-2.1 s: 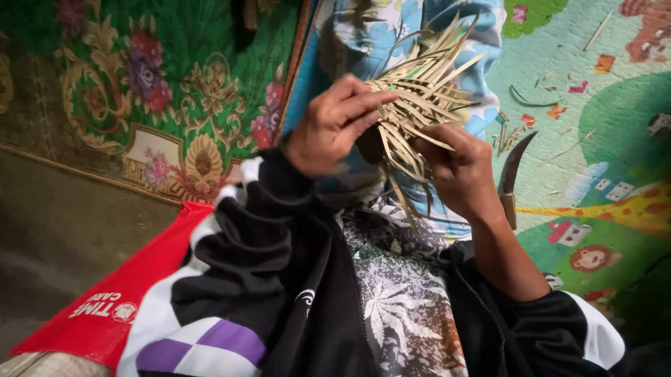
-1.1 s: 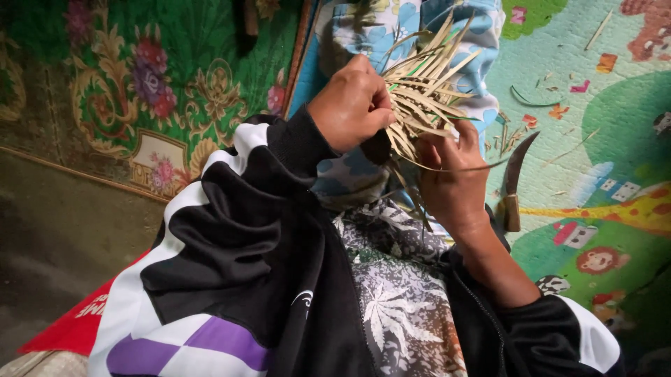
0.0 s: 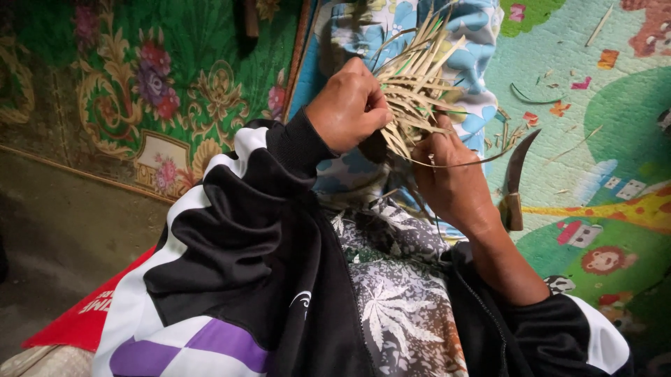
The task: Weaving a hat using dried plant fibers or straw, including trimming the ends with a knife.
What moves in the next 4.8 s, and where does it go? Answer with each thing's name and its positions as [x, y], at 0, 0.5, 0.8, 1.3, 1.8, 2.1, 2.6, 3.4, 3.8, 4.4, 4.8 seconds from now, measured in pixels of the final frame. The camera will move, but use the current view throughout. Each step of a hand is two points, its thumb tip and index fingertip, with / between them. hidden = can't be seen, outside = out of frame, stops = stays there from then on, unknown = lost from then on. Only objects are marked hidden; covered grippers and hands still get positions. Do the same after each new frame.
partly woven straw hat: [410, 106] [402, 105] [403, 101] [399, 104] [398, 102] [401, 102] [398, 101] [397, 97] [410, 98] stops
left hand: [385, 111]/[369, 115] [372, 105]/[361, 111] [387, 116]/[376, 93] [367, 107]/[362, 106] [366, 103]/[360, 111] [378, 100]/[374, 103] [376, 102]/[361, 108] [383, 104]/[369, 110] [400, 126]/[390, 110] [407, 134]/[400, 114] [399, 127]/[375, 113]
right hand: [420, 161]/[426, 155] [411, 158]/[417, 158] [416, 157]/[425, 156] [420, 150]/[427, 163] [414, 156]/[423, 161] [415, 154]/[426, 160] [417, 154]/[421, 161] [422, 148]/[421, 143] [416, 149]/[406, 143] [422, 122]/[412, 127] [414, 126]/[411, 129]

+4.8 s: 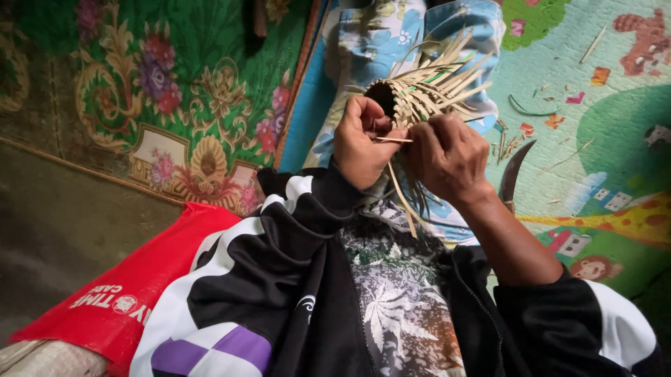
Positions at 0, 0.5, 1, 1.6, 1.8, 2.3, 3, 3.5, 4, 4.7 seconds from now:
partly woven straw hat: [415, 103] [410, 103] [411, 107] [406, 108] [408, 109] [422, 117] [423, 115] [417, 110] stops
left hand: [403, 130]/[379, 116] [398, 119]/[375, 104] [395, 132]/[385, 112] [400, 121]/[371, 112] [389, 111]/[381, 105] [409, 151]/[407, 117] [414, 139]/[405, 134] [400, 113]/[399, 129] [404, 118]/[403, 136] [402, 120]/[402, 141]
right hand: [419, 130]/[415, 132] [423, 145]/[416, 153] [413, 137]/[417, 157] [407, 153]/[413, 166] [413, 159]/[422, 169] [407, 160]/[415, 160] [463, 193]/[459, 189] [436, 164]/[427, 147] [435, 166]/[420, 156] [428, 156]/[422, 155]

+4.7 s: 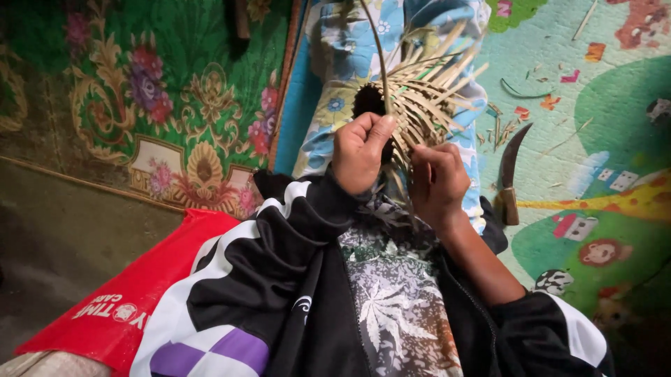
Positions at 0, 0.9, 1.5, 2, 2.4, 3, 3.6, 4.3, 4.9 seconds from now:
partly woven straw hat: [408, 108] [403, 104] [418, 110] [430, 146] [443, 147] [437, 155] [450, 120] [440, 80] [424, 82]
curved knife with wooden handle: [506, 176] [506, 176] [519, 152] [535, 138] [554, 65] [525, 43] [542, 111] [519, 155] [519, 155]
left hand: [391, 117]/[393, 138] [395, 129]/[393, 133] [439, 112]/[426, 49] [476, 72]/[476, 66] [498, 75]/[507, 66] [490, 74]/[494, 78] [482, 87]/[480, 31] [419, 89]/[410, 85] [411, 91]/[411, 82]
right hand: [420, 152]/[413, 151] [413, 139]/[412, 137] [513, 152]/[538, 154] [534, 122]/[529, 127] [543, 61]/[515, 66] [507, 46]/[483, 86] [535, 82]/[527, 98] [423, 125]/[427, 121] [415, 120]/[422, 116]

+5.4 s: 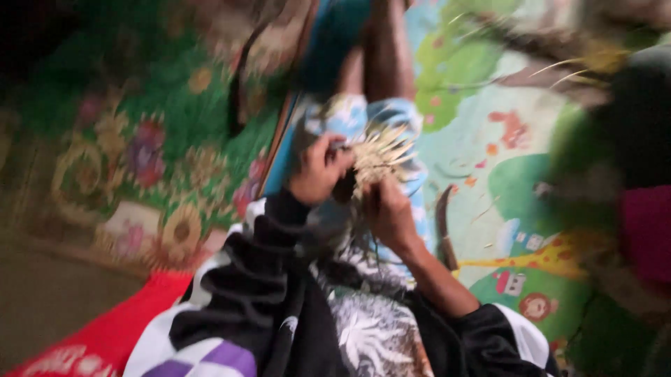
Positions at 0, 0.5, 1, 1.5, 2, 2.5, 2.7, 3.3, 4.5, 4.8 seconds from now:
left hand: [343, 153]/[346, 144] [354, 149]/[362, 145] [363, 181]/[380, 182] [361, 189]/[370, 188] [350, 173]/[345, 173] [346, 157]/[339, 160] [343, 158]/[335, 161] [343, 163]/[334, 167] [361, 182]/[357, 186] [366, 187]/[364, 192]
right hand: [366, 187]/[374, 195] [361, 184]/[366, 186] [358, 195]/[361, 190] [357, 197]/[358, 193] [363, 201]/[364, 189] [363, 201]/[366, 195] [363, 199]/[365, 196] [364, 200]/[372, 204] [394, 192]/[389, 189] [386, 188]/[384, 181]

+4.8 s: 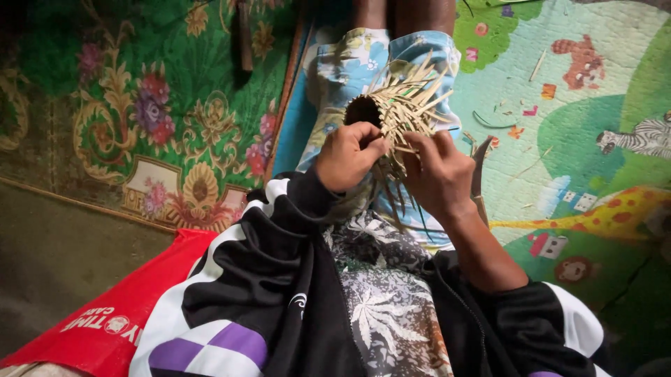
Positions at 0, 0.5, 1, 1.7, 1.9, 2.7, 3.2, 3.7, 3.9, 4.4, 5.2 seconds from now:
partly woven straw hat: [395, 116] [398, 116] [400, 114] [401, 117] [399, 116] [406, 124] [407, 129] [392, 126] [389, 126] [389, 127] [382, 128]
left hand: [385, 142]/[383, 148] [397, 148]/[386, 152] [397, 144]/[392, 149] [399, 149]/[393, 151] [399, 149]/[393, 150] [406, 152]/[402, 155] [403, 153]/[399, 158] [402, 152]/[387, 155] [393, 146]/[384, 152] [391, 145]/[382, 155] [367, 144]/[369, 148]
right hand: [409, 144]/[406, 135] [408, 137]/[409, 150] [420, 144]/[409, 136] [413, 135]/[412, 150] [410, 139]/[412, 144] [410, 151]/[416, 155] [417, 168]/[419, 165] [399, 158]/[397, 167] [395, 163]/[395, 173] [403, 186]/[404, 198] [386, 164]/[386, 171]

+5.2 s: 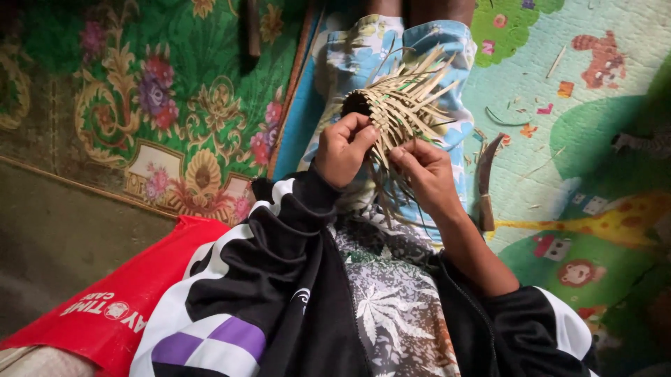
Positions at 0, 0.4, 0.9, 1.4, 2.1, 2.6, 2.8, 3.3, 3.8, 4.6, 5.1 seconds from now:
partly woven straw hat: [391, 113] [390, 108] [378, 106] [381, 109] [387, 111] [386, 104] [389, 107] [389, 109] [390, 112] stops
left hand: [375, 130]/[377, 134] [369, 122]/[375, 127] [375, 130]/[367, 141] [372, 127]/[363, 144] [360, 117]/[363, 141] [386, 126]/[374, 143] [373, 115]/[367, 146] [376, 113]/[372, 143] [381, 113]/[375, 129] [381, 119]/[375, 126] [386, 136]/[378, 132]
right hand: [394, 151]/[393, 159] [393, 154]/[396, 163] [382, 156]/[385, 169] [387, 169]/[394, 182] [396, 183]/[402, 197] [506, 153]/[458, 131] [426, 163]/[433, 142] [409, 153]/[393, 144] [408, 159]/[393, 148] [399, 156]/[397, 153] [400, 155]/[397, 163]

